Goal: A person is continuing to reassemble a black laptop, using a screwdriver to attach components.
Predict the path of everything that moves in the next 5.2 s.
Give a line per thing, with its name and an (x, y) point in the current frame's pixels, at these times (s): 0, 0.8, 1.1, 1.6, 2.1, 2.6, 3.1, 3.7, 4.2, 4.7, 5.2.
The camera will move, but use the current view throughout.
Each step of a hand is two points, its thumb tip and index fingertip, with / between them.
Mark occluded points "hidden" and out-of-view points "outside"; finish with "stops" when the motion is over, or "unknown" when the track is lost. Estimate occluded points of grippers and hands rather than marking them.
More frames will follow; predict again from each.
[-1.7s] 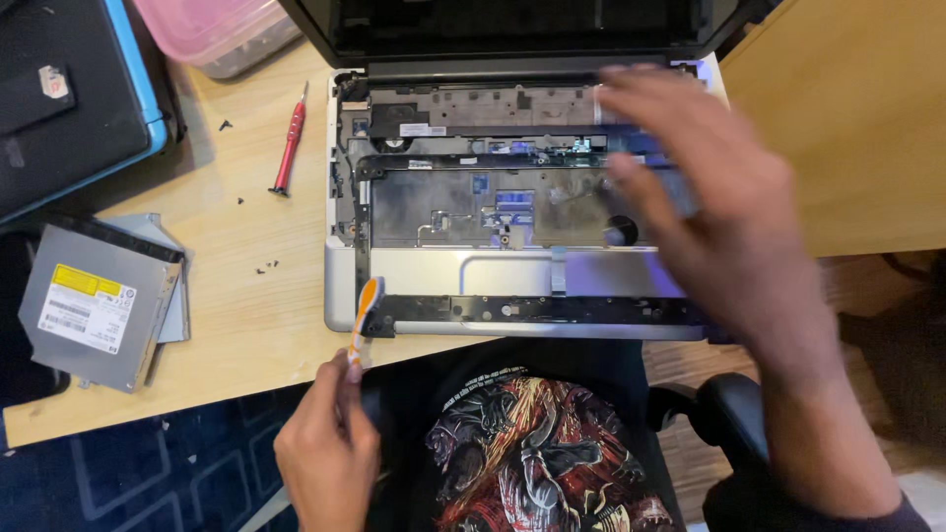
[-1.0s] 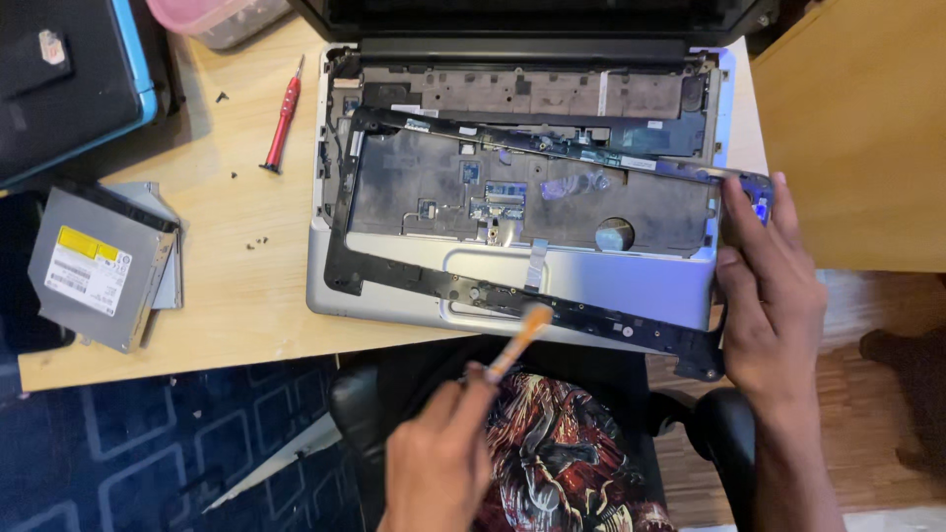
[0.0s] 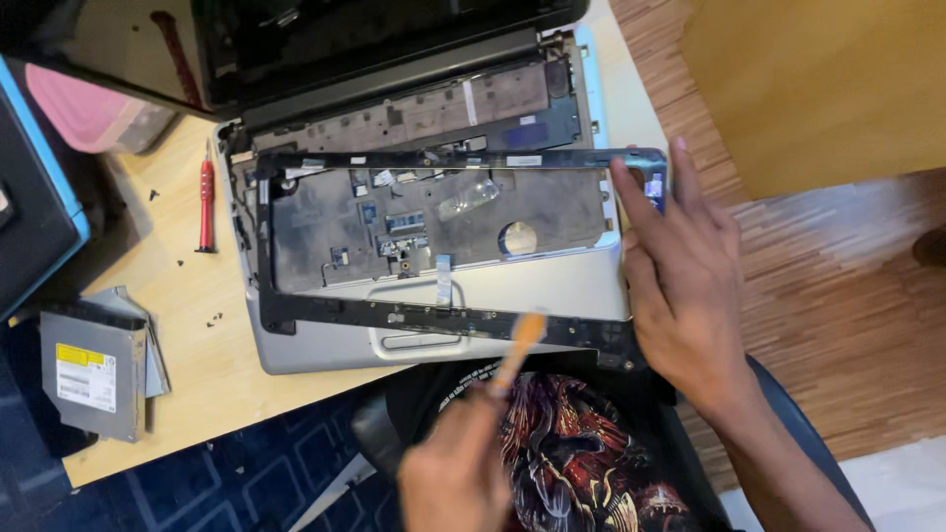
orange and white toothbrush: (501, 383) (543, 396) (494, 379) (518, 392) (528, 360) (526, 275) (528, 213) (394, 168) (247, 476) outside outside
black plastic keyboard bezel frame: (455, 248) (449, 245) (427, 237) (429, 249) (430, 245) (416, 243) (418, 247) (407, 285) (382, 317) (477, 276) outside
left hand: (468, 430)/(480, 392) (496, 441)/(512, 394) (481, 425)/(485, 390) (501, 431)/(515, 395) (471, 417)/(516, 363) (462, 312)/(512, 275) (472, 234)/(514, 209) (368, 229)/(384, 212) (261, 474)/(260, 420) outside/(159, 526) outside
right hand: (644, 252)/(622, 175) (644, 249)/(626, 179) (621, 255)/(669, 166) (618, 247)/(629, 213) (634, 245)/(633, 220) (608, 323)/(621, 208) (610, 311)/(615, 246) (605, 320)/(611, 255) (629, 371)/(618, 268) (767, 144)/(746, 149) (696, 217)/(685, 156)

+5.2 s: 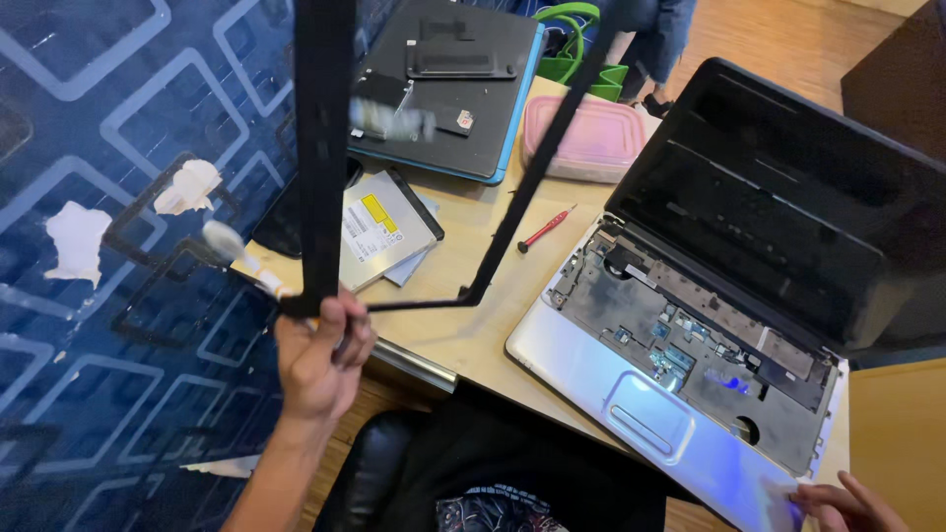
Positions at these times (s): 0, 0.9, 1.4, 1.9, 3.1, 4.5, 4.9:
orange and white toothbrush: (276, 287) (495, 173) (491, 180) (481, 197) (495, 312) (469, 290) (480, 294)
black plastic keyboard bezel frame: (443, 103) (579, 117) (579, 125) (579, 131) (562, 168) stops
left hand: (337, 311)/(364, 317) (520, 161)/(529, 170) (523, 177)/(532, 185) (513, 189)/(517, 203) (528, 325)/(518, 341) (483, 311)/(474, 347) (494, 317)/(485, 352)
right hand: (818, 517)/(836, 474) (799, 505)/(798, 482) (805, 504)/(796, 484) (803, 504)/(798, 488) (802, 475)/(852, 448) (750, 510)/(873, 490) (750, 508)/(867, 485)

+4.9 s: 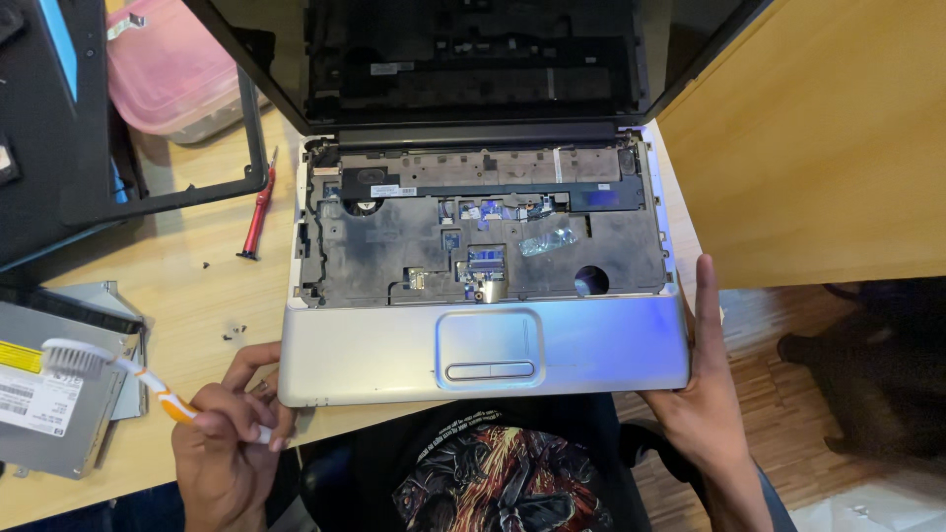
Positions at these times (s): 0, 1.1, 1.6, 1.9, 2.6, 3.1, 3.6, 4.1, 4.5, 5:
orange and white toothbrush: (171, 403) (471, 435) (630, 443) (625, 458) (613, 441) (602, 423) (540, 317) (413, 280) (210, 388) (187, 369)
open silver and black laptop: (485, 254) (503, 246) (542, 250) (560, 249) (541, 244) (512, 242) (510, 241) (501, 251) (493, 258) (493, 258)
left hand: (208, 418)/(252, 443) (555, 428)/(501, 402) (695, 407)/(640, 408) (720, 405)/(655, 408) (711, 392)/(643, 400) (669, 388)/(612, 379) (586, 331)/(548, 322) (446, 296)/(440, 286) (215, 418)/(216, 407) (186, 405)/(167, 402)
right hand: (622, 369)/(713, 265) (635, 370)/(718, 277) (666, 367)/(728, 273) (694, 391)/(711, 270) (678, 395)/(709, 285) (671, 379)/(693, 277) (617, 276)/(683, 190) (620, 275)/(680, 191) (621, 276)/(667, 190) (619, 270)/(656, 191)

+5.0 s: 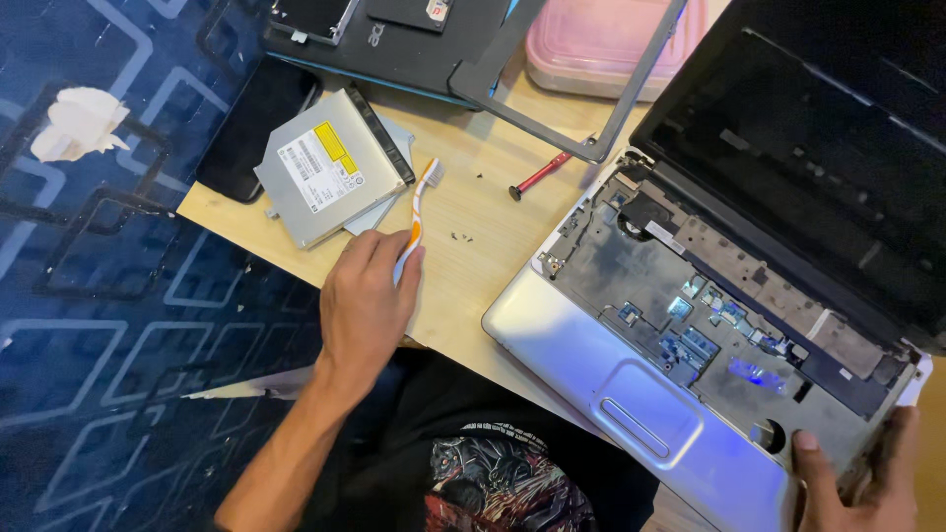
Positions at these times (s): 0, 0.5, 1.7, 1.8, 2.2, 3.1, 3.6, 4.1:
red precision screwdriver: (545, 170) (550, 161) (875, 390) (874, 392) hidden hidden hidden hidden
left hand: (419, 261)/(411, 248) (557, 206)/(533, 188) (892, 408)/(945, 414) (891, 408)/(937, 421) (893, 419)/outside (903, 412)/(898, 436) (882, 395)/(880, 417) (903, 398)/(901, 441)
right hand: (806, 443)/(907, 413) (805, 442)/(912, 414) (845, 458)/(945, 433) (842, 458)/(942, 432) (843, 456)/(937, 432) (839, 456)/(926, 432) (861, 459)/(919, 442) (852, 458)/(871, 442)

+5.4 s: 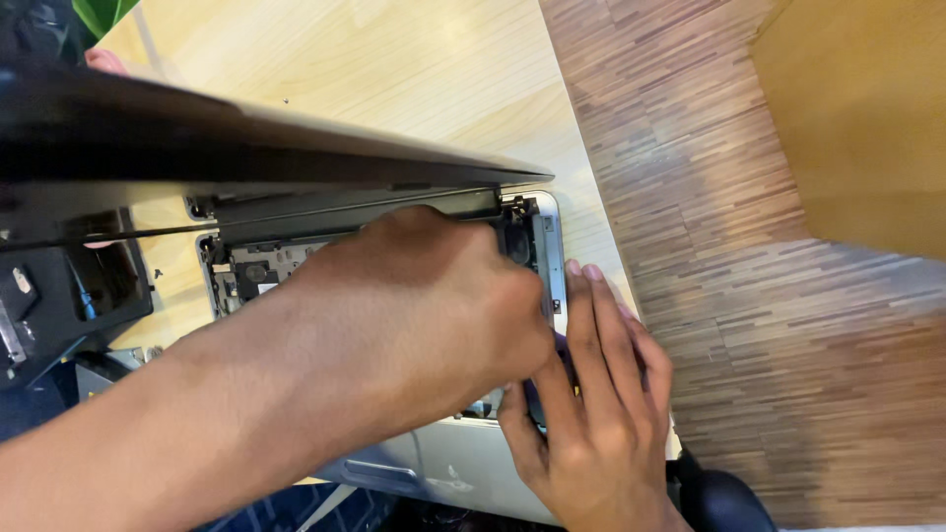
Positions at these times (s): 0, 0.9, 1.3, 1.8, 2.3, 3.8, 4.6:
red precision screwdriver: hidden hidden hidden (483, 276) (514, 253) (539, 249) (552, 251)
left hand: (458, 341)/(460, 374) (509, 328)/(493, 329) (508, 318)/(507, 317) (523, 336)/(470, 313) (530, 328)/(501, 274) (534, 327)/(513, 272) (525, 329)/(515, 276)
right hand: (518, 380)/(531, 347) (523, 398)/(531, 335) (520, 398)/(533, 336) (524, 401)/(535, 350) (532, 399)/(544, 385) (536, 400)/(551, 396) (535, 398)/(551, 359)

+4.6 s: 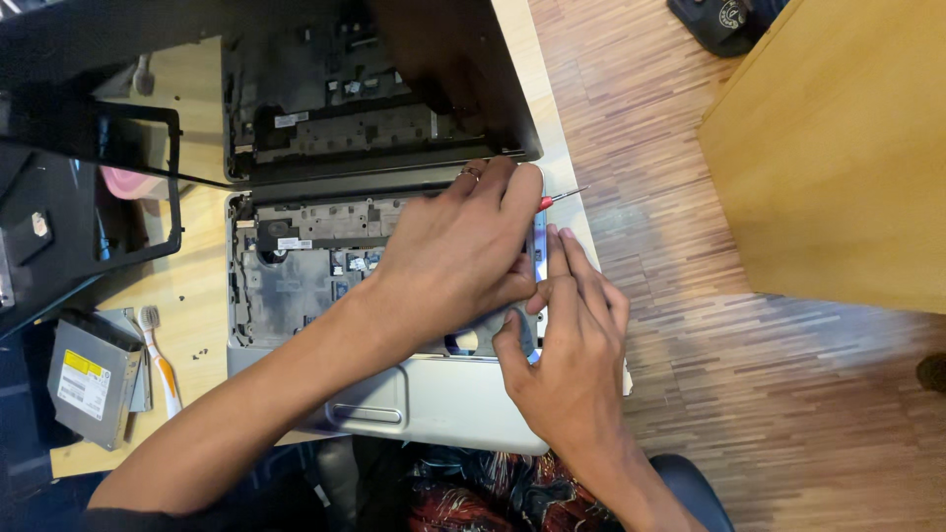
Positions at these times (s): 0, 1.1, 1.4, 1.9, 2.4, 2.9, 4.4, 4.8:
red precision screwdriver: (541, 204) (506, 228) (494, 240) (515, 199) (537, 196) (503, 215) (481, 225) (466, 228)
left hand: (514, 273)/(513, 218) (509, 274)/(494, 230) (502, 277)/(485, 243) (520, 261)/(499, 212) (523, 272)/(510, 208) (455, 261)/(497, 220) (437, 273)/(478, 222) (417, 259)/(466, 222)
right hand: (519, 325)/(534, 291) (520, 323)/(545, 273) (519, 320)/(548, 255) (520, 323)/(547, 252) (519, 325)/(534, 323) (523, 320)/(541, 284) (518, 323)/(530, 316) (518, 325)/(528, 319)

